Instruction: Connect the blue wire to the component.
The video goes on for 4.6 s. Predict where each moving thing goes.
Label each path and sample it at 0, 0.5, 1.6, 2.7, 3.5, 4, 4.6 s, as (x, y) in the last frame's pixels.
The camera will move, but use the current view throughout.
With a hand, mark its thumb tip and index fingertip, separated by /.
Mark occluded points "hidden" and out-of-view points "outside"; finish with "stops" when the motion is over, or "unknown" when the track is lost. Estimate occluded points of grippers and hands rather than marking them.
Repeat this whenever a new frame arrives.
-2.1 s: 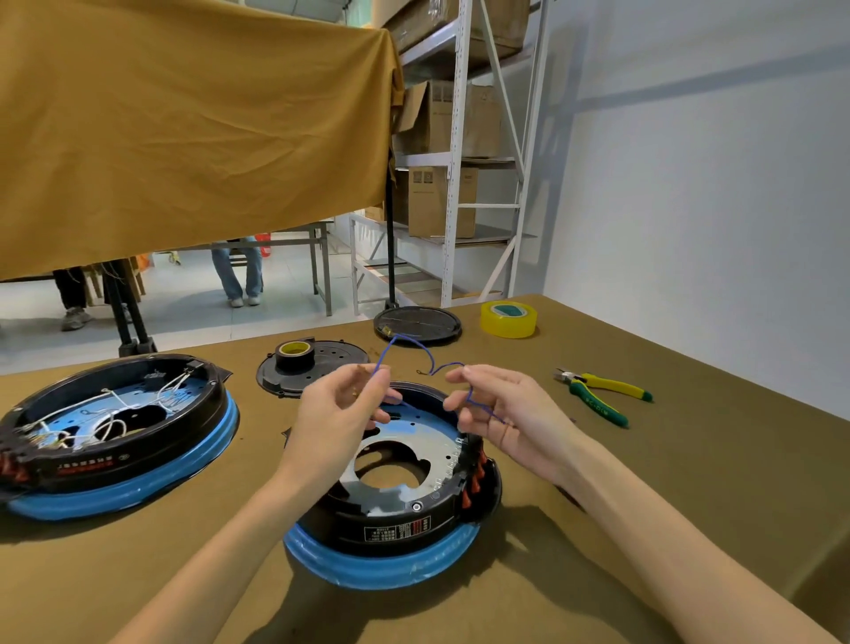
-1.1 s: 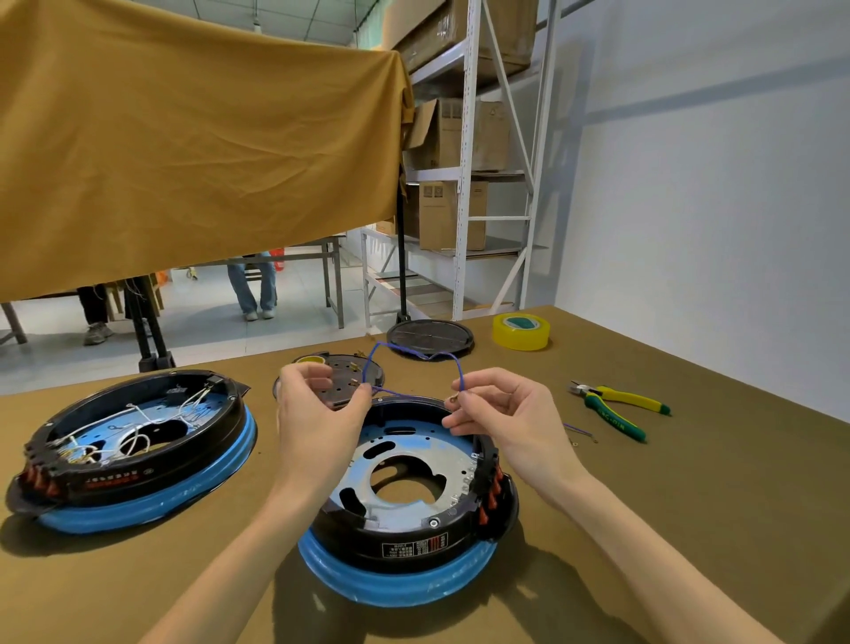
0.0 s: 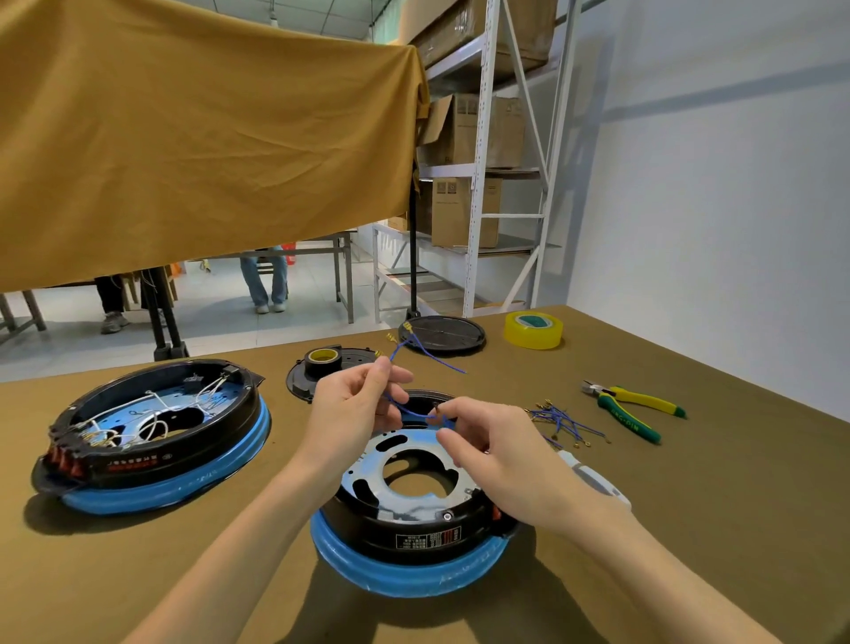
blue wire with brass terminals: (400, 378) (398, 380) (413, 431) (392, 465) (399, 459) (406, 410) (408, 374)
left hand: (383, 357)/(410, 378) (382, 365)/(411, 383) (404, 377)/(433, 400) (408, 372)/(421, 391) (387, 357)/(396, 372) (370, 347)/(410, 396) (420, 395)/(430, 396)
right hand: (438, 427)/(424, 418) (438, 424)/(426, 408) (463, 358)/(459, 376) (420, 404)/(413, 422) (446, 411)/(430, 444) (449, 415)/(450, 433) (465, 410)/(440, 425)

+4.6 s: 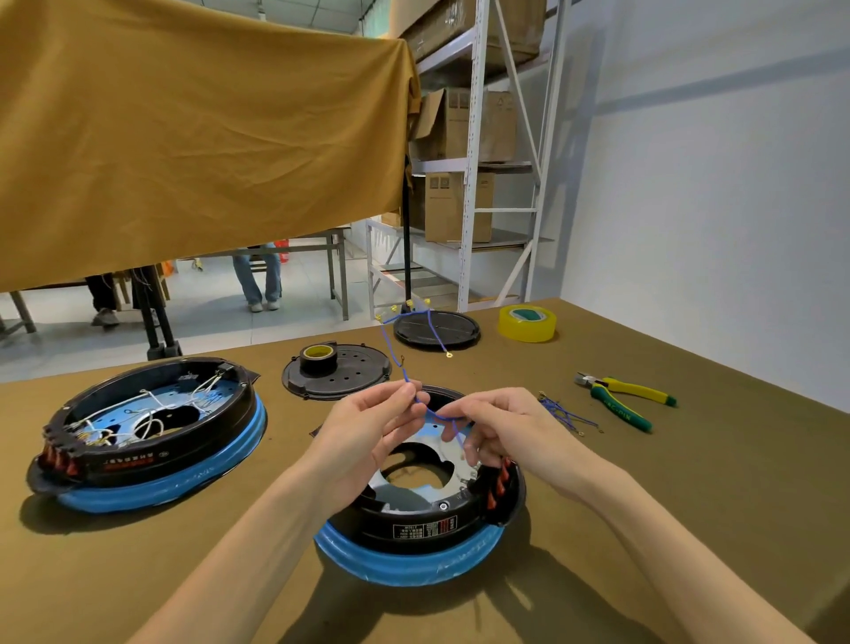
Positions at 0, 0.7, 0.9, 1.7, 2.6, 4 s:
blue wire with brass terminals: (402, 368) (415, 372) (418, 380) (443, 398) (427, 380) (465, 495)
round black and blue housing: (416, 489) (416, 489) (416, 489) (416, 489) (416, 489) (428, 515)
left hand: (415, 388)/(425, 388) (416, 387)/(429, 384) (415, 364)/(426, 372) (395, 391)/(420, 389) (405, 379)/(410, 320) (410, 447)/(411, 403)
right hand: (459, 402)/(434, 417) (447, 439)/(436, 445) (437, 445)/(424, 451) (481, 372)/(466, 369) (468, 411)/(458, 400) (483, 462)/(491, 452)

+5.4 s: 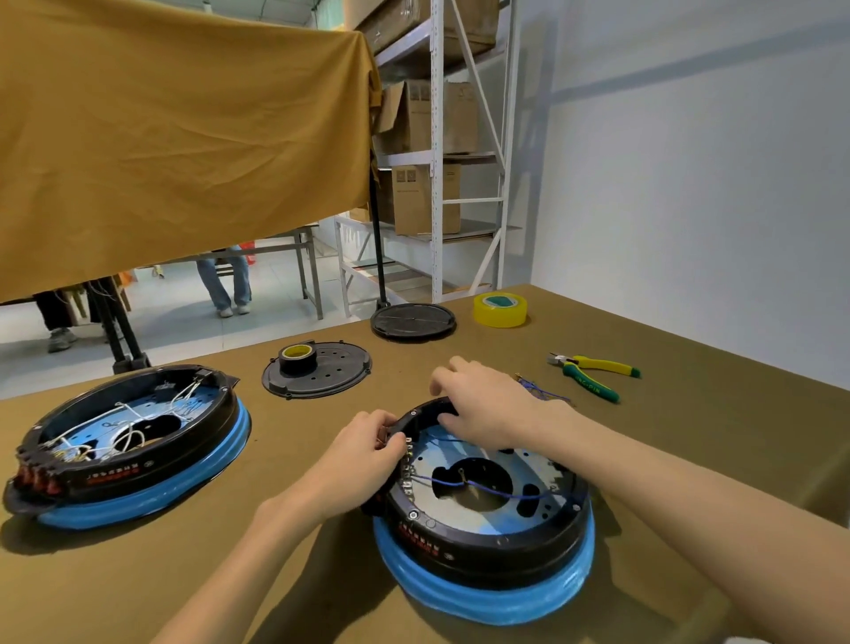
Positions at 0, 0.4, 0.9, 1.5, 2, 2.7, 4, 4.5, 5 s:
blue wire with brass terminals: (452, 483) (452, 485) (471, 467) (437, 412) (466, 495) (437, 493) (435, 500) stops
left hand: (405, 427)/(406, 422) (397, 428)/(408, 425) (396, 429)/(408, 427) (399, 427)/(409, 425) (397, 427)/(405, 425) (396, 427)/(406, 423) (358, 450)/(404, 446) (377, 443)/(399, 446) (380, 444)/(396, 460)
right hand: (439, 412)/(437, 393) (424, 428)/(434, 423) (450, 390)/(450, 401) (418, 373)/(414, 384) (431, 441)/(433, 448) (418, 436)/(416, 446) (413, 446)/(407, 448) (420, 444)/(415, 447) (418, 443)/(414, 447)

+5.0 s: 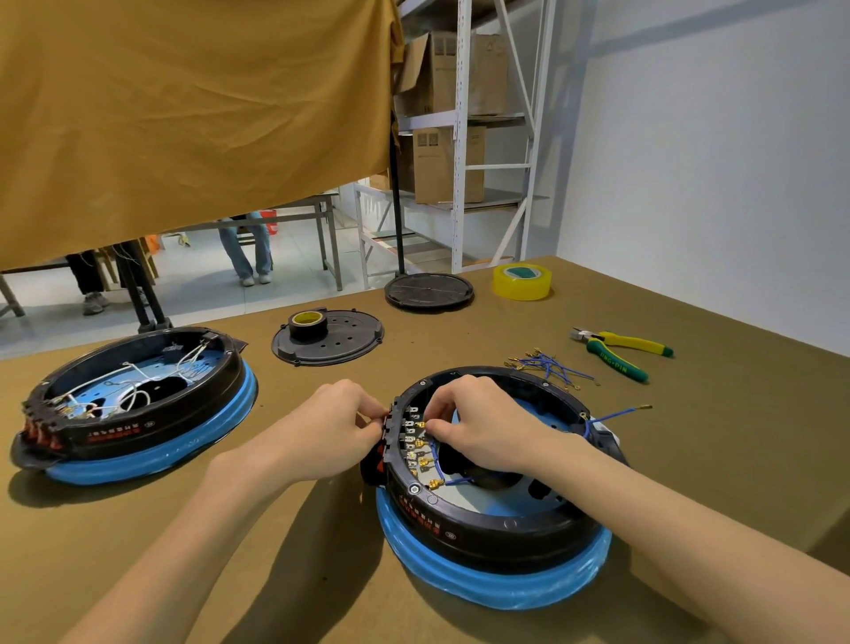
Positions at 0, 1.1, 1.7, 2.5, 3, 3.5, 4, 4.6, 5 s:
left hand: (385, 415)/(402, 433) (386, 419)/(407, 427) (382, 416)/(404, 419) (382, 418)/(403, 424) (382, 421)/(406, 436) (370, 447)/(381, 463) (374, 448)/(392, 400) (368, 457)/(383, 416) (367, 457)/(383, 414)
right hand: (426, 416)/(422, 420) (422, 419)/(417, 422) (413, 439)/(411, 433) (423, 432)/(417, 435) (422, 430)/(416, 432) (423, 430)/(421, 439) (419, 431)/(423, 445) (413, 430)/(417, 439) (412, 433)/(411, 433)

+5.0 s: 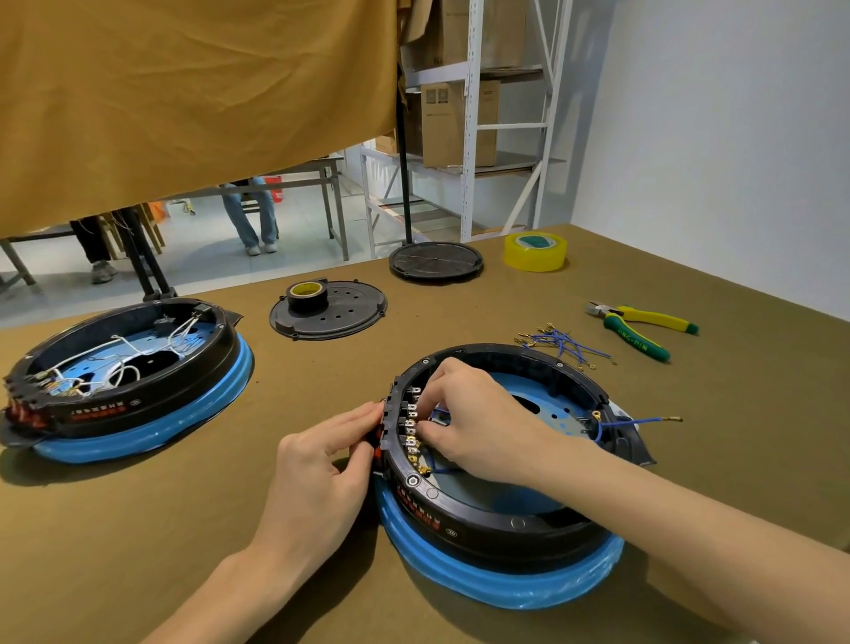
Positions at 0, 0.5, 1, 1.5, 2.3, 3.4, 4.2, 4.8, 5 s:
blue wire with brass terminals: (434, 466) (440, 455) (440, 463) (440, 462) (438, 471) (588, 445) stops
round black and blue housing: (502, 474) (504, 475) (504, 474) (503, 476) (502, 473) (514, 451) (516, 452) (497, 487) (500, 488)
green and yellow pliers: (639, 325) (639, 325) (639, 325) (639, 325) (639, 325) (624, 319) (615, 302) (533, 363) (519, 381)
left hand: (364, 441)/(381, 397) (365, 444)/(381, 397) (363, 436)/(388, 387) (361, 435)/(391, 391) (365, 435)/(393, 388) (433, 379)/(443, 348) (436, 375)/(450, 344) (428, 392)/(450, 360) (430, 392)/(459, 364)
right hand: (413, 416)/(412, 416) (414, 414)/(415, 422) (424, 399)/(421, 408) (420, 403)/(418, 411) (422, 403)/(423, 414) (600, 334)/(641, 299) (615, 301)/(628, 335) (513, 362)/(514, 376) (506, 389)/(537, 399)

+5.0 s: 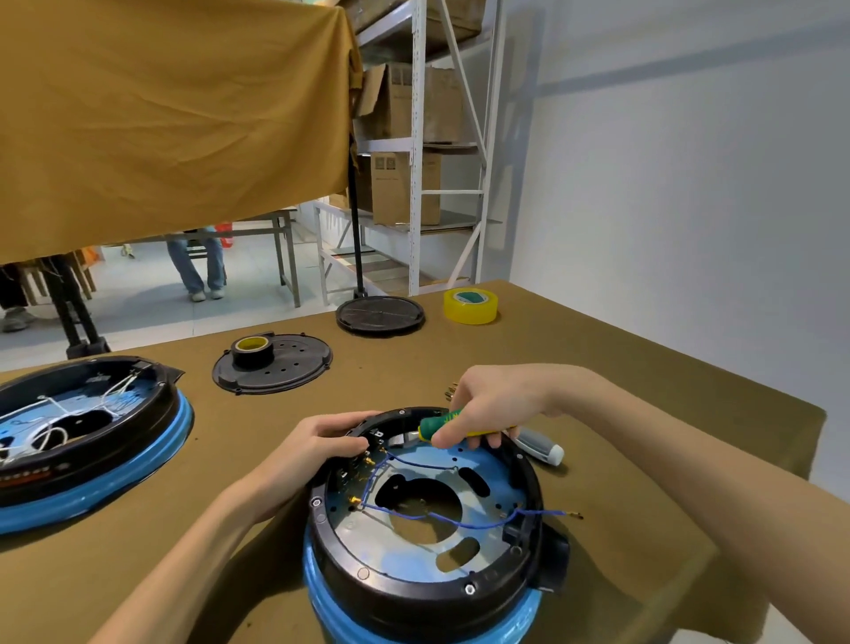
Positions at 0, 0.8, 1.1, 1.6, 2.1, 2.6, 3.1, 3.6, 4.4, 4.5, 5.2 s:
blue wire with brass terminals: (405, 515) (405, 515) (405, 515) (400, 533) (402, 529) (403, 524) (397, 537) stops
green and yellow pliers: (441, 429) (446, 442) (479, 398) (389, 413) (395, 423) (392, 426) (408, 420) (441, 455) (434, 457) stops
left hand: (365, 442)/(391, 415) (368, 439)/(389, 411) (367, 436)/(392, 419) (364, 441)/(387, 421) (366, 437)/(390, 427) (372, 441)/(382, 436) (384, 454)/(381, 453) (382, 462)/(378, 464) stops
right hand: (430, 436)/(460, 444) (416, 434)/(459, 450) (456, 409)/(471, 414) (380, 450)/(404, 429) (392, 454)/(404, 434) (386, 452)/(391, 429) (393, 442)/(412, 416) (425, 478)/(441, 434) (421, 467)/(445, 445) (419, 467)/(445, 444) (423, 475)/(442, 445)

